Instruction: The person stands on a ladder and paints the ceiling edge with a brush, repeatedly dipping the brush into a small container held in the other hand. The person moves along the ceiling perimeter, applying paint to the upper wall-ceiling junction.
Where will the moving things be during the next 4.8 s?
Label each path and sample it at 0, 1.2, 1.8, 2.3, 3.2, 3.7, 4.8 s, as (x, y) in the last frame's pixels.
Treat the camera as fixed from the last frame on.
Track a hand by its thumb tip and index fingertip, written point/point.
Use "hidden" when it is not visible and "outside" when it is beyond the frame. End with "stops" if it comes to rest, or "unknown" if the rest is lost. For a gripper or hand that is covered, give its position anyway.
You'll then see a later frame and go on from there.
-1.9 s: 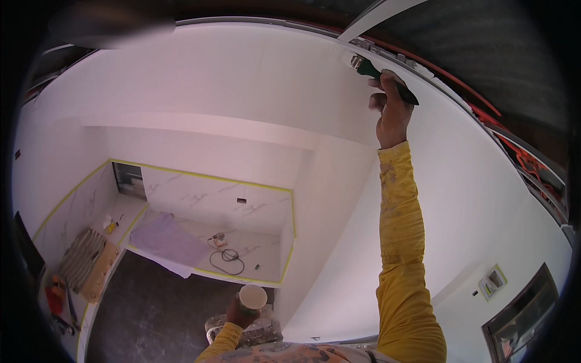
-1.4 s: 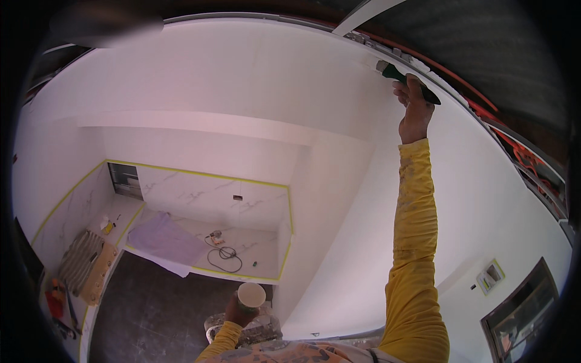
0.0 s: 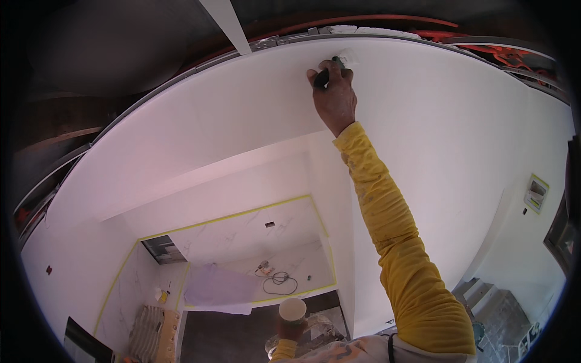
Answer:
green-handled paintbrush: (332, 69) (295, 52) (236, 81) (269, 76) (347, 57) (320, 52) (408, 52)
right hand: (313, 73)/(325, 66) (269, 62)/(289, 51) (229, 86)/(237, 78) (279, 76)/(277, 71) (343, 51)/(339, 46) (332, 43)/(325, 45) (414, 44)/(412, 45)

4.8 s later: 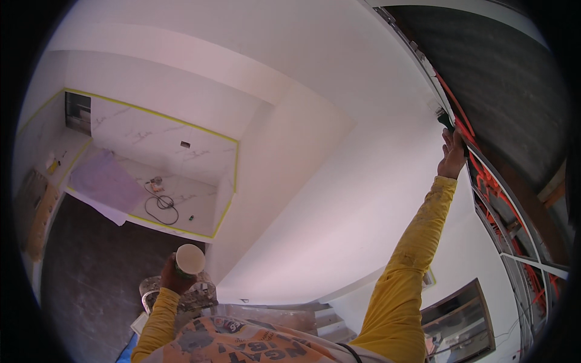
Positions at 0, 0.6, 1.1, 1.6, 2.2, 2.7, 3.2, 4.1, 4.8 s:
green-handled paintbrush: (448, 125) (421, 145) (198, 262) (219, 256) (331, 70) outside outside (362, 7) outside
right hand: (459, 128)/(454, 124) (432, 158)/(426, 154) (198, 261)/(199, 256) (236, 245)/(230, 250) (374, 91)/(355, 73) outside outside (369, 8)/(369, 5) (317, 20)/(318, 4)

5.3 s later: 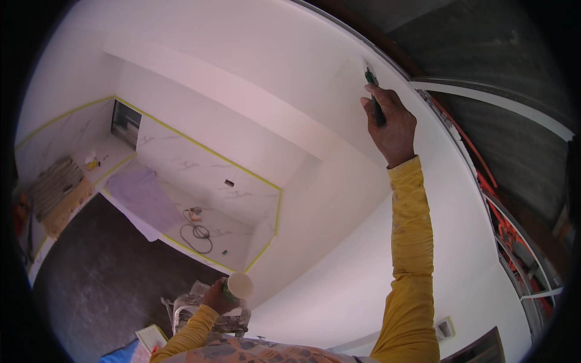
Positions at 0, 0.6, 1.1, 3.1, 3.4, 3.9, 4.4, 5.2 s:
green-handled paintbrush: (373, 87) (362, 77) (387, 94) (429, 120) (437, 125) (414, 106) (384, 82) (392, 86)
right hand: (367, 102)/(370, 89) (353, 87)/(360, 77) (379, 103)/(384, 92) (432, 120)/(432, 118) (442, 126)/(440, 124) (425, 115)/(424, 116) (393, 97)/(390, 86) (400, 92)/(397, 86)

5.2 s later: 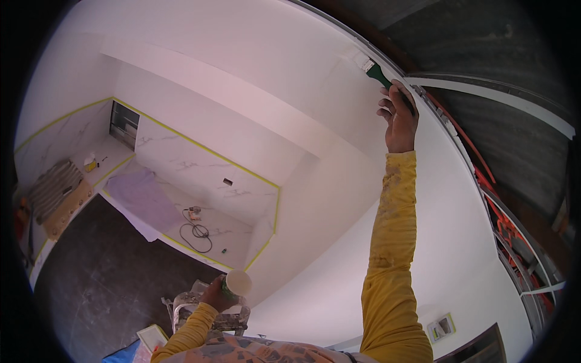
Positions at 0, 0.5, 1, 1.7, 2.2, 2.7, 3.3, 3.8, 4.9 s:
green-handled paintbrush: (385, 82) (409, 103) (426, 120) (408, 111) (420, 138) (394, 89) (396, 100) (278, 259) (254, 278)
right hand: (394, 87)/(391, 82) (422, 113)/(417, 107) (439, 129)/(433, 123) (415, 123)/(414, 116) (407, 134)/(414, 135) (393, 85)/(386, 85) (406, 101)/(399, 98) (285, 253)/(281, 254) (261, 271)/(259, 273)

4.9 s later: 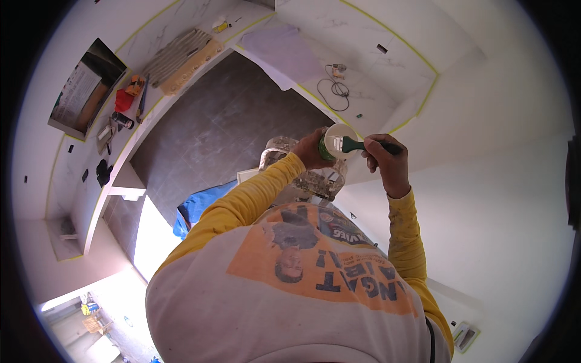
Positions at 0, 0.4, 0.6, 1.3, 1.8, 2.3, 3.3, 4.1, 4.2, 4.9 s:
green-handled paintbrush: (360, 146) (388, 146) (467, 79) hidden hidden hidden hidden hidden hidden hidden
left hand: (333, 162)/(328, 131) (335, 167)/(335, 134) (335, 167)/(333, 134) (338, 168)/(337, 139) (340, 166)/(338, 139) (331, 167)/(328, 140) stops
right hand: (372, 141)/(370, 142) (409, 158)/(401, 155) (494, 121)/(485, 96) unknown

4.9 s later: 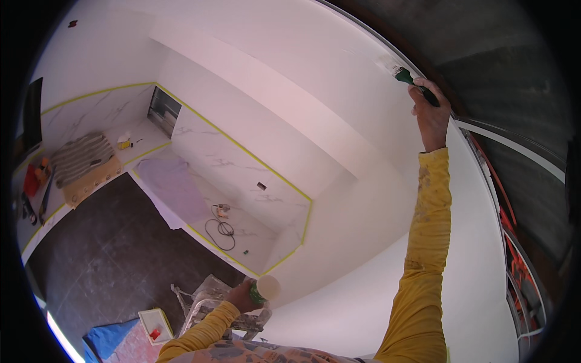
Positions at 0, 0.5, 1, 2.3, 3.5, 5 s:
green-handled paintbrush: (409, 80) (437, 108) (388, 64) (427, 97) (381, 58) (412, 86)
right hand: (411, 87)/(413, 84) (440, 116)/(440, 112) (387, 74)/(391, 69) (431, 104)/(432, 100) (377, 75)/(378, 69) (411, 99)/(416, 84)

